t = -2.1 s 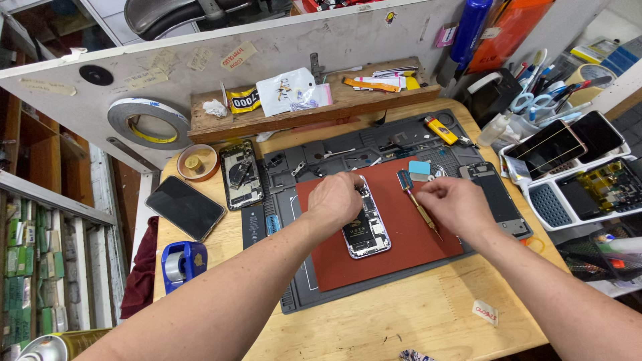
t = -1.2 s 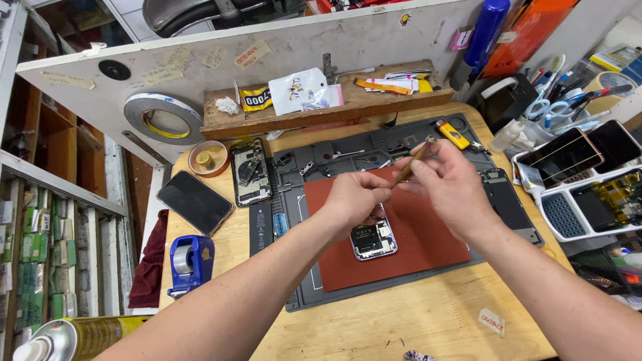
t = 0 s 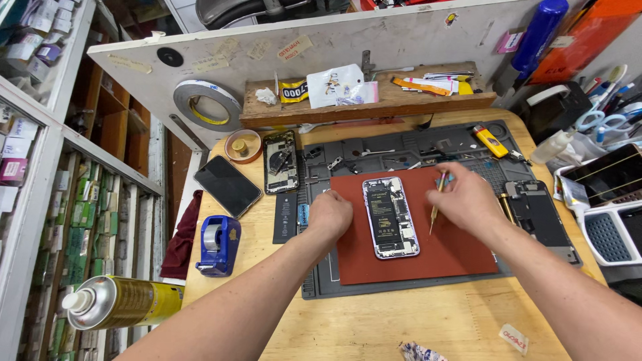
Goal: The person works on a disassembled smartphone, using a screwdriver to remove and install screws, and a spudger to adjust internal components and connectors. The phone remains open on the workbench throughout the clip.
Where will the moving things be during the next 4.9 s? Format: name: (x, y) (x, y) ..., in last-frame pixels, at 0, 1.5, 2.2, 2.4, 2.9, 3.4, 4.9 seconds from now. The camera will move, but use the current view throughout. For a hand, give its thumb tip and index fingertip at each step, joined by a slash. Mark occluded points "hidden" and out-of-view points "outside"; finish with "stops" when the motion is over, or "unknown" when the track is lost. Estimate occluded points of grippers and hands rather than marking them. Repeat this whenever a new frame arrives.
rose-gold screwdriver with red cap: hidden hidden (462, 160) (483, 157) (431, 140) (386, 132) (431, 151)
left hand: (344, 206)/(345, 207) (348, 198)/(351, 203) (417, 169)/(425, 173) (407, 173)/(414, 185) (358, 193)/(360, 200) (353, 195)/(356, 202) (400, 175)/(396, 179)
right hand: (431, 196)/(440, 167) (485, 168)/(491, 168) (436, 168)/(430, 165) (466, 160)/(461, 162) (434, 133)/(435, 131) (389, 125)/(391, 122) (426, 147)/(463, 130)

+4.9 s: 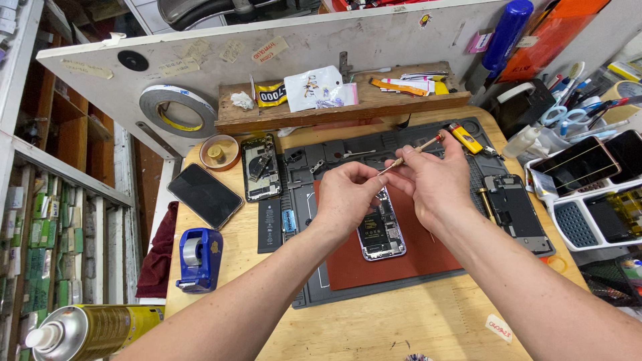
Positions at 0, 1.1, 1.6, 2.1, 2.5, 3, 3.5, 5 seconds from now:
left hand: (385, 177)/(381, 181) (385, 178)/(378, 182) (385, 179)/(378, 181) (384, 179)/(377, 183) (383, 179)/(378, 183) (382, 180)/(378, 184) (386, 182)/(377, 186) (393, 217)/(375, 182)

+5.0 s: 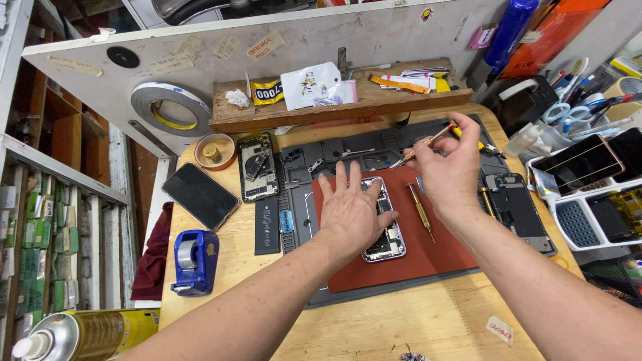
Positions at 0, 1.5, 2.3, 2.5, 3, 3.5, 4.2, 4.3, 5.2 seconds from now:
rose-gold screwdriver with red cap: (423, 144) (419, 166) (426, 169) (427, 172) (428, 174) (402, 171) (400, 172) (400, 172) (427, 161)
left hand: (395, 217)/(377, 181) (375, 202)/(382, 183) (354, 186)/(379, 186) (370, 183)/(383, 179) (372, 187)/(377, 179) (366, 186)/(374, 181) (366, 187)/(376, 183) (366, 187)/(375, 183) (372, 182)/(375, 169)
right hand: (420, 145)/(449, 117) (409, 175)/(439, 139) (411, 173)/(446, 145) (416, 172)/(452, 151) (417, 176)/(454, 153) (393, 177)/(421, 142) (393, 177)/(419, 143) (392, 178)/(419, 143) (424, 159)/(466, 141)

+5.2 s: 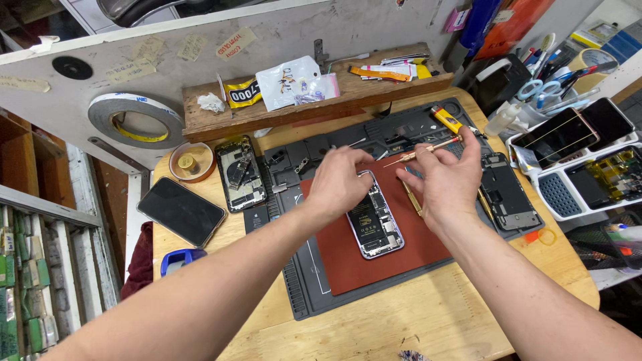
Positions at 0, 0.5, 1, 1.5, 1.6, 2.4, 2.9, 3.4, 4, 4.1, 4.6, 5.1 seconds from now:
rose-gold screwdriver with red cap: (422, 151) (417, 158) (417, 161) (418, 162) (418, 162) (418, 143) (408, 145) stops
left hand: (368, 178)/(370, 163) (384, 190)/(378, 191) (385, 191)/(380, 195) (385, 191)/(378, 194) (384, 192)/(379, 194) (373, 200)/(367, 185) (371, 174)/(365, 173) (372, 180)/(367, 181) stops
right hand: (420, 150)/(458, 127) (413, 160)/(446, 132) (413, 164)/(441, 134) (414, 164)/(443, 134) (414, 164)/(443, 134) (412, 147)/(440, 113) (404, 141)/(432, 117) (403, 147)/(431, 122) (402, 146)/(429, 122) (402, 147)/(429, 121) (400, 149)/(428, 114) (401, 147)/(431, 112)

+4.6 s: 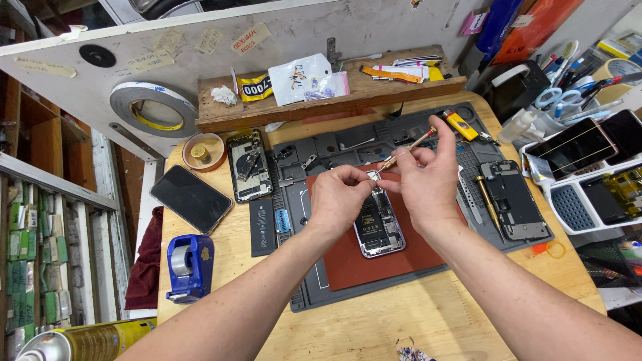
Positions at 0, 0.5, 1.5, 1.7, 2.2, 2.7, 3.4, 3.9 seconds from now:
rose-gold screwdriver with red cap: (408, 149) (410, 148) (410, 149) (410, 148) (412, 148) (401, 132) (393, 145) (394, 146)
left hand: (371, 183)/(368, 184) (373, 182)/(367, 183) (372, 183)/(371, 183) (373, 182)/(370, 182) (374, 181)/(371, 182) (384, 211)/(374, 176) stops
right hand: (400, 151)/(430, 118) (401, 149)/(433, 116) (401, 150)/(432, 117) (401, 151)/(433, 116) (402, 150)/(435, 115) (389, 141)/(418, 99) (384, 153)/(404, 113) (384, 154)/(404, 114)

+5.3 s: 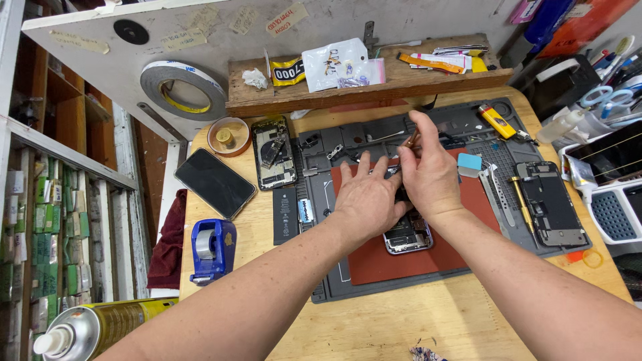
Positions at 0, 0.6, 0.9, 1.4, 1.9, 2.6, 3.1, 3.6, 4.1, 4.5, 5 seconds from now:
rose-gold screwdriver with red cap: (409, 143) (406, 150) (403, 149) (402, 153) (418, 144) (402, 120) (417, 123) (445, 114) (405, 125) (414, 123) (408, 121)
right hand: (403, 150)/(416, 113) (399, 158)/(401, 126) (400, 152)/(396, 126) (401, 146)/(397, 125) (412, 152)/(423, 128) (396, 119)/(404, 117) (422, 118)/(429, 116) (448, 111)/(458, 105) (413, 120)/(417, 114) (421, 119)/(425, 114) (413, 117)/(417, 113)

